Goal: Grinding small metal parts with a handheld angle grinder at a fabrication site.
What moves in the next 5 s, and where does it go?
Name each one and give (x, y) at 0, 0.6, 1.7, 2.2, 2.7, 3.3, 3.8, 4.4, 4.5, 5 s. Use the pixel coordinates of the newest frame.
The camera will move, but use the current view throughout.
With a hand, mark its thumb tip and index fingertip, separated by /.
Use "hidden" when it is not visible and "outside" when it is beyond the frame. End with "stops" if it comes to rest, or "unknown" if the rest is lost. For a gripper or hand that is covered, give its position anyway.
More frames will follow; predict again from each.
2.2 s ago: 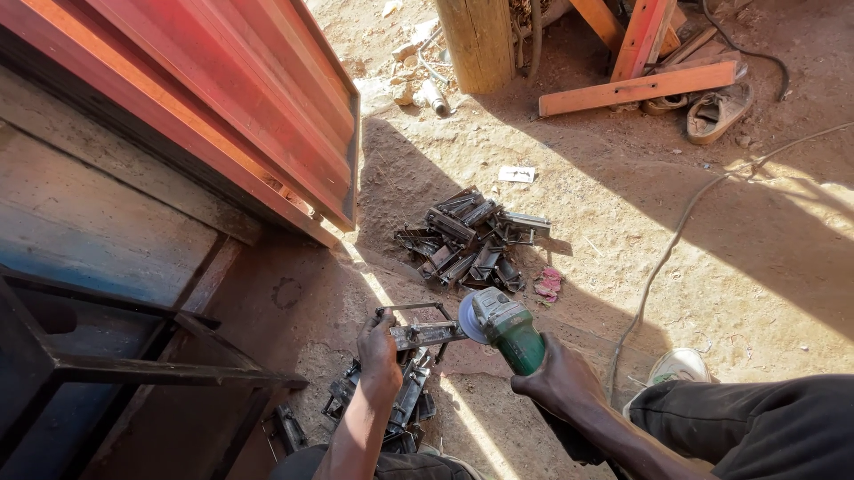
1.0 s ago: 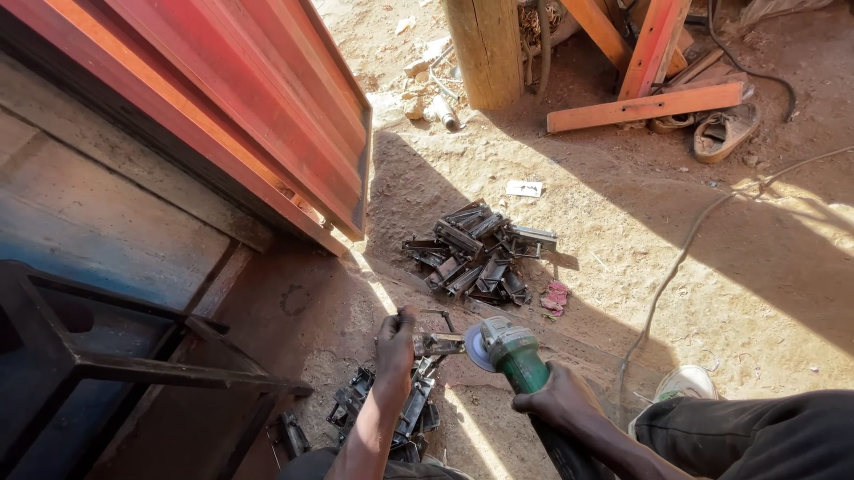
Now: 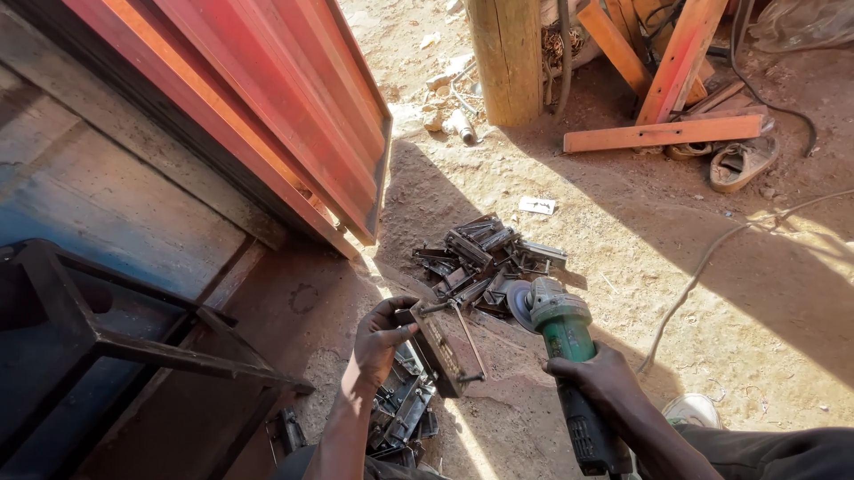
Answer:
green angle grinder: (566, 336) (559, 347) hidden hidden (555, 355) (535, 356) (543, 338) (514, 342) stops
metal bracket with rod loop: (438, 349) (400, 360) (390, 349) stops
metal bracket with rod loop: (472, 291) (472, 291) (472, 291) (476, 292) (443, 303) (442, 357) (457, 336) (449, 336) (449, 336) (457, 340)
left hand: (417, 331)/(414, 305) (378, 337)/(381, 334) (476, 314)/(451, 301) (480, 312)/(472, 308) (454, 325)/(449, 321) (449, 377)/(438, 353) (443, 330)/(446, 322) (437, 333)/(446, 321) (435, 334)/(444, 321) (441, 337)/(451, 326)

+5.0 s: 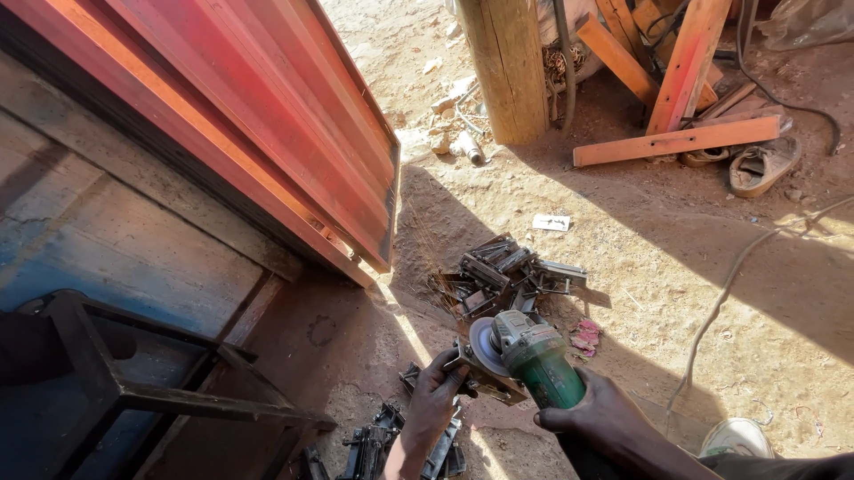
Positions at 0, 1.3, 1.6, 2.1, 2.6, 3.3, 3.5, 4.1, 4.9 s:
green angle grinder: (544, 369) (550, 375) (550, 379) (550, 381) (549, 378) (545, 379) (545, 377) (546, 381) (562, 381)
metal bracket with rod loop: (483, 372) (480, 366) (479, 368) (474, 366) (472, 369) (466, 365) (466, 365) (467, 362) (472, 355)
left hand: (466, 368)/(476, 355) (469, 373)/(477, 354) (468, 373)/(477, 354) (464, 368)/(472, 352) (473, 375)/(478, 364) (461, 363)/(460, 373) (454, 365)/(457, 367) (457, 363)/(461, 361) (452, 361)/(456, 354)
right hand: (537, 420)/(545, 385) (544, 421)/(555, 399) (542, 428)/(553, 388) (544, 430)/(557, 384) (543, 425)/(557, 394) (536, 427)/(564, 378) (537, 424)/(557, 381) (535, 428)/(557, 384) (547, 422)/(568, 393)

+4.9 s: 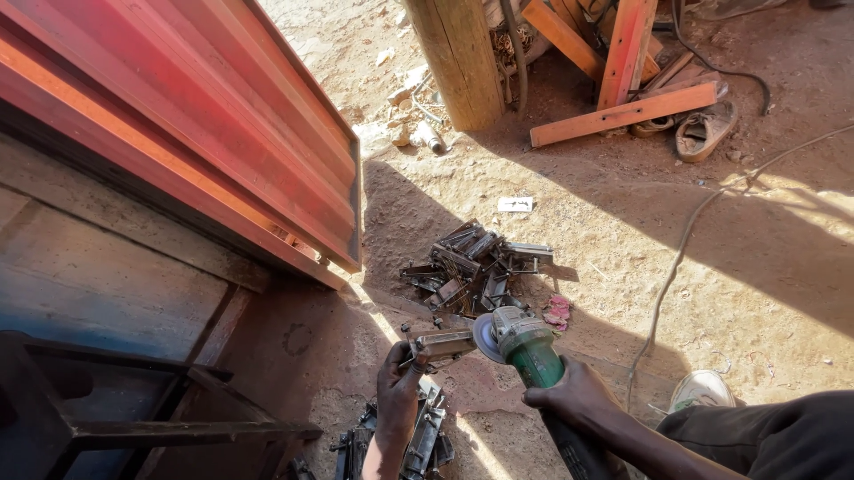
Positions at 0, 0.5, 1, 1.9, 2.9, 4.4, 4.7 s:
green angle grinder: (534, 359) (538, 354) (535, 356) (539, 354) (534, 368) (530, 379) (522, 380)
metal bracket with rod loop: (443, 344) (442, 338) (447, 344) (441, 338) (439, 373) (448, 363) (441, 366)
left hand: (424, 353)/(427, 345) (417, 348)/(423, 339) (428, 350)/(432, 345) (411, 347)/(418, 347) (416, 345)/(417, 374) (432, 355)/(441, 346) (430, 359)/(442, 352)
right hand: (522, 400)/(541, 369) (527, 393)/(544, 375) (525, 395)/(539, 373) (530, 393)/(543, 372) (527, 411)/(540, 385) (526, 423)/(537, 398) (516, 426)/(523, 393)

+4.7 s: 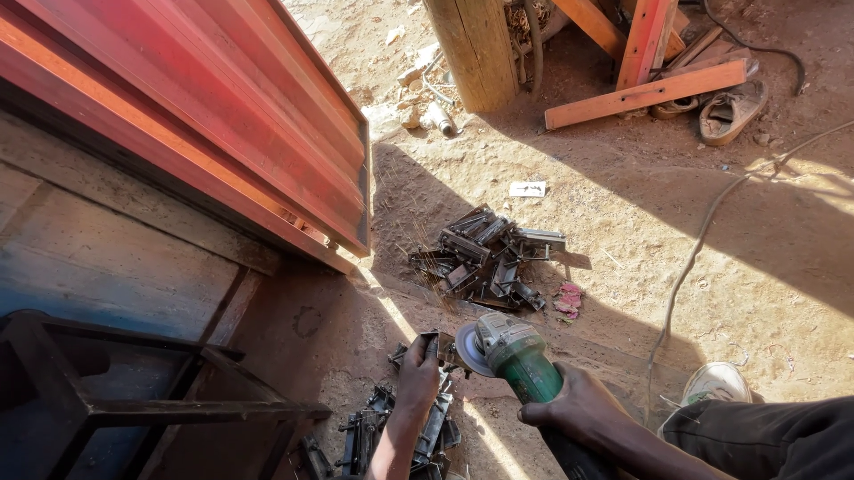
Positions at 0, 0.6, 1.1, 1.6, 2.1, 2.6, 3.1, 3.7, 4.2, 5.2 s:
green angle grinder: (528, 371) (528, 370) (525, 370) (526, 368) (540, 367) (536, 365) (546, 361) (541, 355) stops
metal bracket with rod loop: (447, 353) (450, 355) (448, 354) (446, 350) (451, 347) (452, 347) (449, 343) (443, 339) stops
left hand: (436, 347)/(448, 339) (439, 346)/(448, 339) (442, 346)/(439, 333) (440, 335)/(441, 339) (429, 338)/(434, 334) (429, 344)/(434, 332) (419, 339)/(425, 330) (419, 346)/(419, 326) (416, 342)/(416, 326) (416, 342)/(412, 329)
right hand: (522, 416)/(530, 383) (522, 414)/(529, 381) (517, 418)/(526, 381) (519, 417)/(531, 375) (532, 407)/(548, 377) (530, 411)/(541, 381) (537, 403)/(554, 369) (531, 399)/(551, 368) (528, 402)/(554, 359) (530, 400)/(555, 361)

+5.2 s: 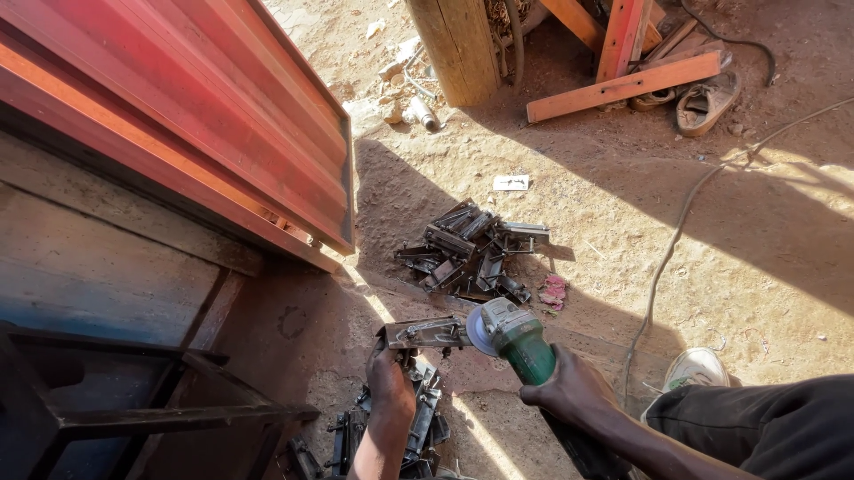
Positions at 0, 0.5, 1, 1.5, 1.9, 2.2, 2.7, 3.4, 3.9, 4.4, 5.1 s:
green angle grinder: (526, 352) (522, 362) (524, 361) (529, 342) (524, 349) (516, 355) (533, 346) (540, 334) (545, 333) (545, 333) (550, 328)
metal bracket with rod loop: (426, 333) (422, 334) (423, 334) (431, 333) (434, 339) (431, 343) (440, 353) (426, 325) (455, 369) (429, 396) (416, 321)
left hand: (403, 341)/(399, 328) (402, 344)/(400, 330) (401, 345)/(397, 330) (399, 336)/(409, 322) (412, 336)/(418, 326) (423, 336)/(430, 330) (405, 330)/(426, 339) (412, 332)/(423, 330) (441, 355)/(439, 363) (471, 432)/(439, 405) (429, 332)/(427, 325)
right hand: (518, 395)/(542, 355) (514, 407)/(534, 361) (517, 406)/(535, 367) (520, 385)/(539, 345) (515, 395)/(532, 351) (508, 402)/(522, 361) (525, 387)/(535, 362) (530, 377)/(549, 353) (534, 373)/(553, 354) (534, 373)/(554, 353) (542, 369)/(560, 348)

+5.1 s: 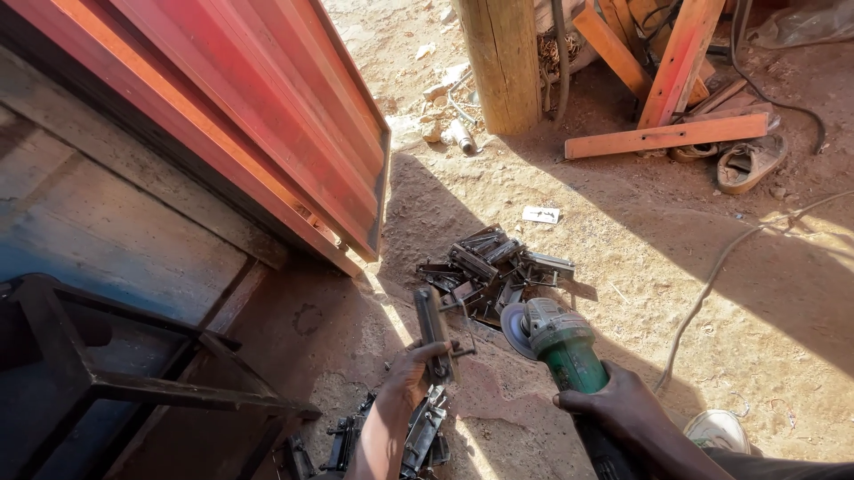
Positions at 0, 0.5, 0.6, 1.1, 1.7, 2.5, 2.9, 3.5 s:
green angle grinder: (570, 360) (557, 372) (555, 375) (543, 384) (543, 379) stops
metal bracket with rod loop: (435, 333) (411, 329) (414, 331) (419, 337) (437, 341) (440, 343) (446, 346) (447, 348)
left hand: (447, 346)/(444, 339) (407, 319)/(418, 309) (401, 319)/(412, 307) (430, 322)/(419, 342) (450, 331)/(439, 330) (452, 336)/(442, 342) stops
right hand: (557, 400)/(577, 382) (545, 417)/(563, 389) (545, 421)/(559, 390) (532, 431)/(548, 389) (533, 425)/(557, 369) (533, 421)/(558, 367) (535, 419)/(560, 367) (536, 416)/(567, 361)

